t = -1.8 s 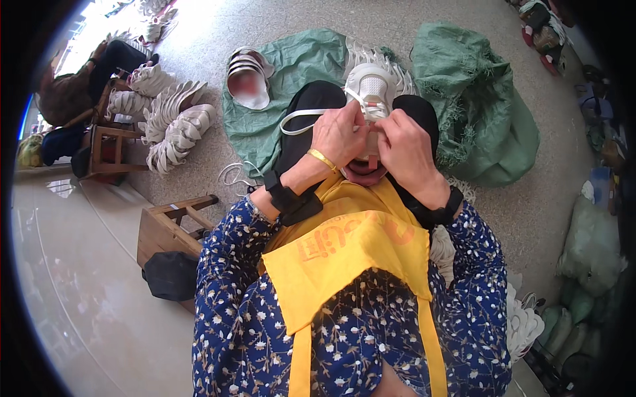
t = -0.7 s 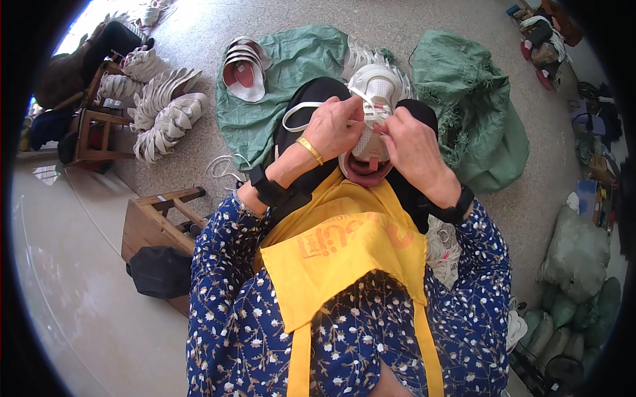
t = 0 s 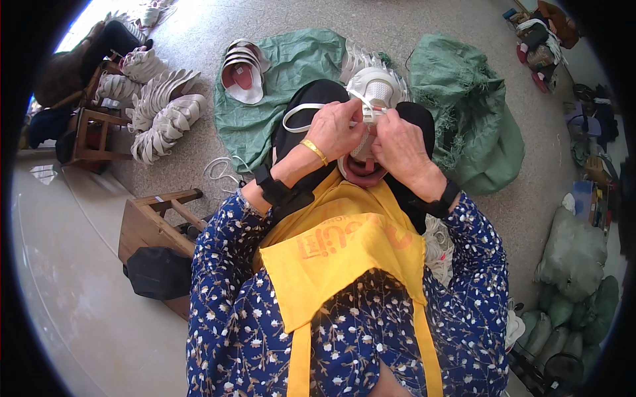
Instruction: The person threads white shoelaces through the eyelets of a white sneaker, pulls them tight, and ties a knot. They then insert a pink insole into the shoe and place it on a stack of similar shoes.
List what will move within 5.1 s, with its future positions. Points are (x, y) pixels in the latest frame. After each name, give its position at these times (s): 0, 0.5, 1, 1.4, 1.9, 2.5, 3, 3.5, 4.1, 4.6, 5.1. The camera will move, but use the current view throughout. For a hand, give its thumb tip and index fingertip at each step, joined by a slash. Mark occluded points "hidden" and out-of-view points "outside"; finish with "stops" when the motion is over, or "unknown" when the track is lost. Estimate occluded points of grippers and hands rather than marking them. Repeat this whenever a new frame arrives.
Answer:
white flat shoelace: (369, 112) (375, 121) (383, 134) (391, 133) (393, 133) (392, 133) (389, 133) (390, 133) (371, 117) (390, 128) (379, 118)
left hand: (362, 122)/(355, 117) (369, 126)/(354, 121) (368, 125)/(355, 120) (361, 113)/(351, 110) (371, 101)/(369, 117) (376, 103)/(364, 118) (368, 119)/(360, 108) (361, 122)/(372, 117) (361, 118)/(356, 115) (353, 111)/(346, 110) (372, 140)/(367, 133)
right hand: (378, 140)/(382, 128) (406, 146)/(409, 147) (462, 164)/(456, 165) (517, 177)/(510, 160) (509, 164)/(504, 150) (502, 160)/(498, 151) (527, 183)/(526, 176) (467, 168)/(466, 163) (378, 120)/(363, 114) (463, 139)/(458, 163) (382, 144)/(378, 136)

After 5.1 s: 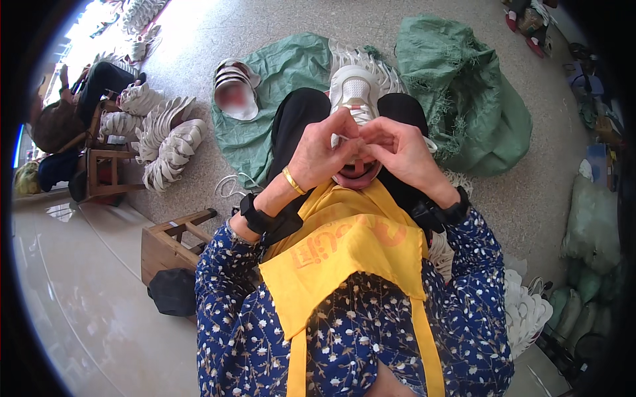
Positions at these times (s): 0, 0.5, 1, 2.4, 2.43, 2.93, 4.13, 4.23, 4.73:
left hand: (356, 142)/(349, 136) (364, 173)/(364, 153) (368, 177)/(366, 159) (346, 135)/(344, 129) (346, 135)/(344, 129) (320, 121)/(317, 120) (329, 144)/(329, 136) (326, 136)/(326, 131) (289, 149)/(285, 145)
right hand: (367, 144)/(363, 136) (377, 136)/(382, 136) (377, 135)/(382, 136) (363, 131)/(368, 133) (363, 131)/(369, 131) (379, 137)/(383, 134) (391, 137)/(390, 133) (390, 135)/(392, 133) (432, 133)/(433, 131)

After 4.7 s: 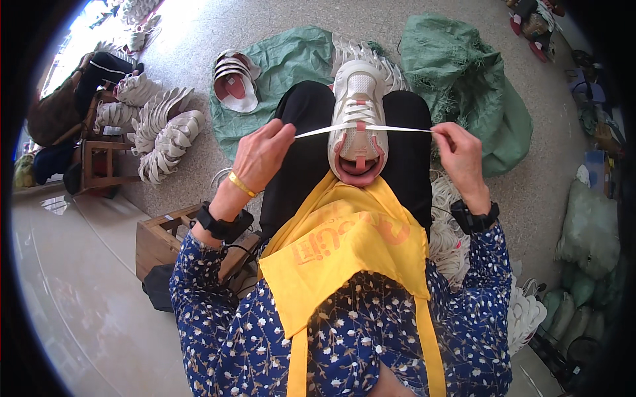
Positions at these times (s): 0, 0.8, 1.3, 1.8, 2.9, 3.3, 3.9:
left hand: (289, 141)/(286, 137) (179, 160)/(176, 159) (187, 116)/(183, 116) (293, 150)/(288, 147) (329, 129)/(320, 131) (327, 128)/(320, 130) (334, 129)/(325, 129)
right hand: (438, 132)/(439, 130) (502, 161)/(500, 156) (466, 147)/(469, 154) (416, 128)/(413, 132) (387, 130)/(395, 129) (381, 132)/(387, 128) (388, 143)/(398, 140)

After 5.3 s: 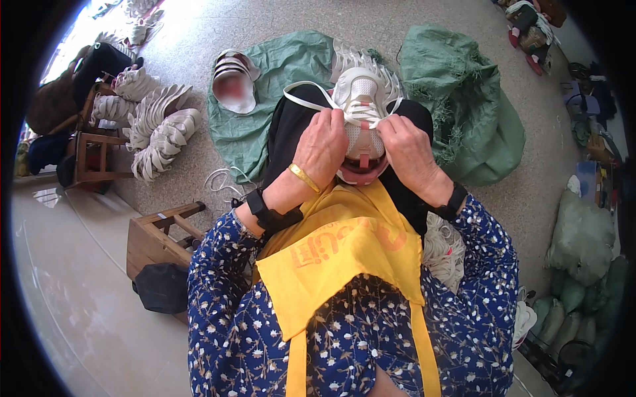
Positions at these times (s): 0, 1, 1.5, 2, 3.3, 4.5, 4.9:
white flat shoelace: (360, 114) (339, 108) (372, 122) (377, 126) (364, 134) stops
left hand: (342, 132)/(339, 123) (343, 134)/(339, 126) (361, 137)/(360, 130) (375, 129)/(370, 129) (337, 120)/(332, 119) (350, 130)/(345, 131) (339, 117)/(334, 114)
right hand: (388, 139)/(387, 134) (352, 133)/(354, 130) (389, 161)/(393, 162) (375, 170)/(377, 170) (450, 183)/(452, 191) (377, 135)/(377, 141) (396, 120)/(394, 124)

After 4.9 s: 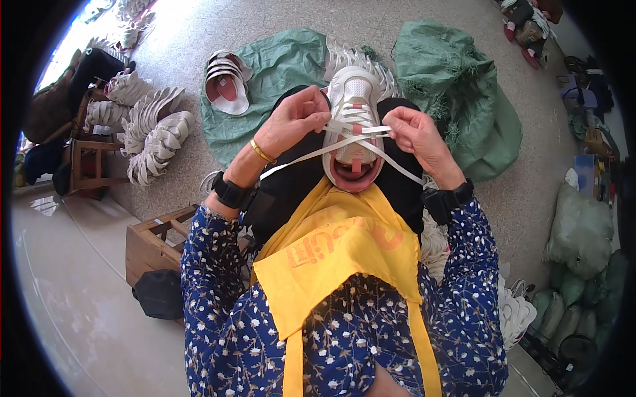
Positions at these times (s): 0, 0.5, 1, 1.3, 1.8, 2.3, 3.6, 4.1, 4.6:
white flat shoelace: (355, 133) (353, 132) (354, 131) (354, 132) (353, 131) (356, 131) (354, 119) stops
left hand: (331, 118)/(325, 115) (317, 158)/(312, 146) (308, 142)/(303, 141) (274, 151)/(269, 151) (224, 155)/(221, 153) (224, 126)/(219, 123) (322, 140)/(317, 140) stops
right hand: (389, 119)/(387, 123) (395, 163)/(399, 157) (418, 151)/(420, 147) (447, 161)/(447, 155) (462, 167)/(458, 161) (444, 154)/(444, 162) (377, 143)/(381, 139) stops

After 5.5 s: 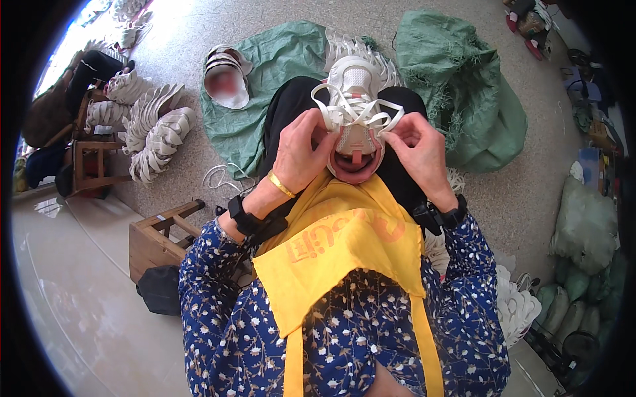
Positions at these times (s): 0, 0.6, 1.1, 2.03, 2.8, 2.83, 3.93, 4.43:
white flat shoelace: (355, 109) (353, 109) (354, 112) (357, 113) (357, 118) stops
left hand: (335, 137)/(325, 130) (331, 134)/(328, 124) (332, 135)/(330, 125) (335, 138)/(332, 130) (322, 120)/(319, 123) (321, 119)/(319, 122) (321, 136)/(322, 132) (323, 133)/(316, 133)
right hand: (389, 135)/(396, 130) (386, 144)/(384, 138) (342, 179)/(349, 175) (389, 181)/(396, 182) (377, 159)/(385, 156) (374, 165)/(382, 161) (392, 132)/(394, 131) (400, 138)/(404, 134)

